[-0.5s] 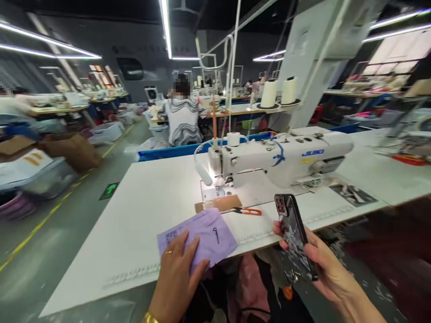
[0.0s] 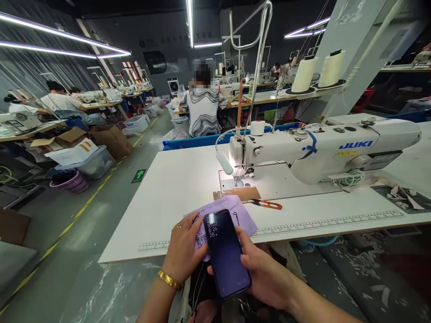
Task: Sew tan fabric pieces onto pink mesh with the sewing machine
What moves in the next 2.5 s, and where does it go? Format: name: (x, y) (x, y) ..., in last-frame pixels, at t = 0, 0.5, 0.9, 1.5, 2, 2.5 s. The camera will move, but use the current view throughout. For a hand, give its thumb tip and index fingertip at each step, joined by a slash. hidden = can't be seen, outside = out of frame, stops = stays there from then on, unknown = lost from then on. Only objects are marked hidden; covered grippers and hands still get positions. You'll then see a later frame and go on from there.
black smartphone: (226, 252) (232, 245) (235, 235) (233, 239) stops
right hand: (246, 261)/(225, 228) (235, 245)/(230, 225) (236, 260)/(235, 222) (239, 256)/(234, 227) (238, 255)/(233, 229) (235, 263)/(232, 229)

